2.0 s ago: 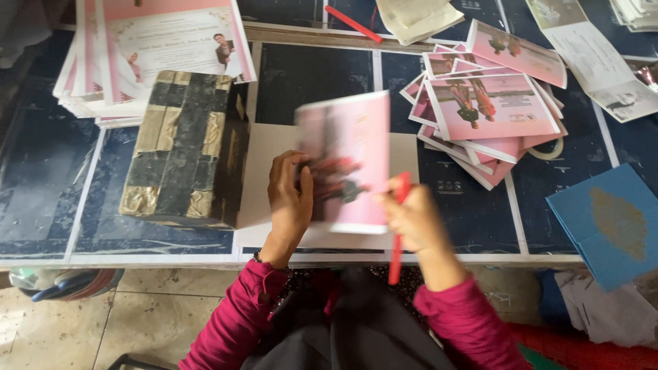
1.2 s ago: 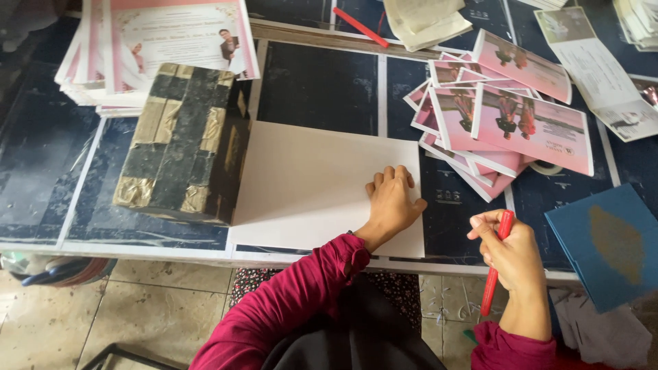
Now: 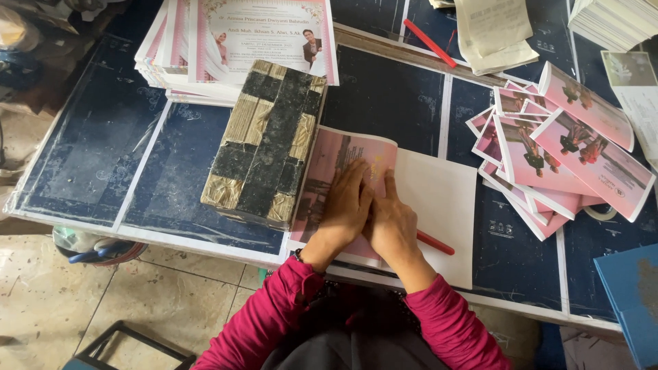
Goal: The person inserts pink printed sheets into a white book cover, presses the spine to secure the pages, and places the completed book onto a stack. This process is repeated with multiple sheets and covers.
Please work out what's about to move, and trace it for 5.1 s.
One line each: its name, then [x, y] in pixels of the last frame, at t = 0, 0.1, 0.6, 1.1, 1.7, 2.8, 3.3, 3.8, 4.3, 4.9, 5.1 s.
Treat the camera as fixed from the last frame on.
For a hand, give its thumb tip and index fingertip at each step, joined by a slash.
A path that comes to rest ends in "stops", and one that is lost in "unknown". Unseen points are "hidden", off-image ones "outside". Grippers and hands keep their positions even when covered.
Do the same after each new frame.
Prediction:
red marker pen: [419, 235] [422, 235] [436, 289] [435, 187] [415, 255] [558, 313] [486, 264] [416, 238] [421, 235] [436, 244] [431, 183]
pink printed invitation sheet: [344, 193] [345, 192] [346, 191] [345, 196] [349, 199] [579, 171] stops
pink printed invitation sheet: [437, 206] [437, 206] [437, 206] [437, 206] [437, 206] [437, 206] [433, 211] [354, 199] [349, 197] stops
left hand: [371, 186]/[369, 167] [375, 192]/[368, 167] [375, 197]/[375, 167] [370, 224]/[369, 172] [370, 208]/[367, 173] [470, 244]/[469, 219] [419, 209]/[436, 192] [335, 213]/[343, 181] [384, 197]/[369, 169] [370, 201]/[374, 170] [369, 200]/[370, 171]
right hand: [361, 214]/[363, 185] [365, 212]/[367, 183] [392, 266]/[369, 255] [398, 149]/[387, 137] [399, 250]/[402, 239] [569, 264]/[546, 262] [452, 235]/[456, 220] [350, 213]/[364, 183] [375, 213]/[374, 192] [401, 236]/[388, 234] [406, 172]/[388, 157]

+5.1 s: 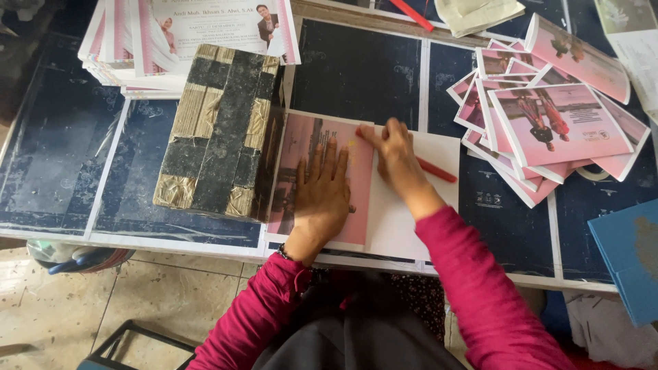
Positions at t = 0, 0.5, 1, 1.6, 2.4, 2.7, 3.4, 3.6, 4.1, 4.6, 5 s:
red marker pen: [411, 157] [411, 259] [421, 159] [387, 237] [567, 223] [556, 259] [579, 259] [581, 265] [571, 260] [506, 261] [508, 262]
pink printed invitation sheet: [322, 180] [322, 180] [320, 181] [320, 179] [554, 116] [588, 113] stops
left hand: [347, 181]/[345, 150] [348, 186]/[345, 152] [347, 188]/[343, 153] [341, 178]/[338, 154] [431, 187]/[429, 175] [458, 215]/[460, 190] [456, 210]/[455, 187] [456, 208]/[458, 185] [446, 199]/[444, 176] [462, 226]/[466, 200] [460, 226]/[467, 197]
right hand: [385, 148]/[365, 133] [382, 255]/[352, 242] [397, 147]/[374, 128] [365, 203]/[376, 194] [580, 177]/[577, 174] [565, 222]/[565, 215] [589, 226]/[585, 229] [590, 232]/[583, 232] [576, 229]/[571, 230] [506, 227]/[501, 223] [508, 228]/[504, 225]

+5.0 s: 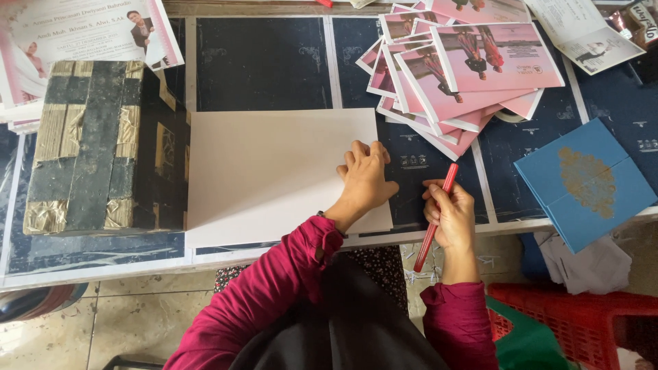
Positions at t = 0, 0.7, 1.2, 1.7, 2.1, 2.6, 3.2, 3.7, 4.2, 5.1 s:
red marker pen: [436, 218] [437, 218] [435, 218] [289, 180] [291, 198] [316, 205] [333, 218] [322, 166] [318, 237] [467, 181]
pink printed invitation sheet: [286, 176] [286, 176] [281, 176] [211, 173] [196, 180] [214, 175] [228, 178] [244, 178] [245, 177] [454, 65]
left hand: [384, 192]/[384, 163] [389, 193]/[389, 163] [369, 175]/[378, 172] [203, 199]/[216, 167] [230, 181]/[237, 154] [263, 169]/[250, 139] [257, 172]/[251, 139] [272, 195]/[254, 145] [255, 175]/[252, 152] [350, 168]/[345, 157]
right hand: [430, 185]/[427, 183] [432, 186]/[428, 183] [429, 186]/[425, 184] [267, 186]/[268, 152] [247, 197]/[250, 164] [267, 189]/[255, 167] [306, 215]/[281, 210] [283, 153]/[270, 152] [282, 214]/[297, 204] [465, 129]/[456, 150]

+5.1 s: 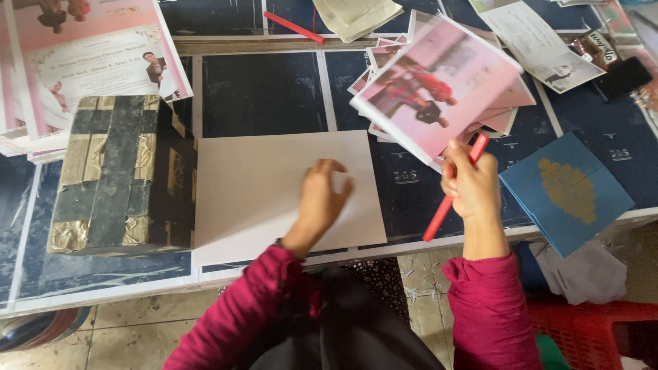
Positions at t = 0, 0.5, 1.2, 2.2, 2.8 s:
red marker pen: [455, 188] [436, 243] [434, 240] [392, 210] [301, 211]
pink printed invitation sheet: [437, 87] [483, 82] stops
pink printed invitation sheet: [283, 193] [283, 193] [283, 193] [271, 179] [175, 192]
left hand: [348, 182]/[343, 172] [373, 200]/[367, 169] [376, 199]/[366, 170] [260, 193]/[272, 170] [231, 194]/[238, 176]
right hand: [450, 142]/[443, 161] [422, 206]/[418, 206] [424, 204]/[419, 203] [369, 203]/[366, 193] [250, 217]/[256, 179]

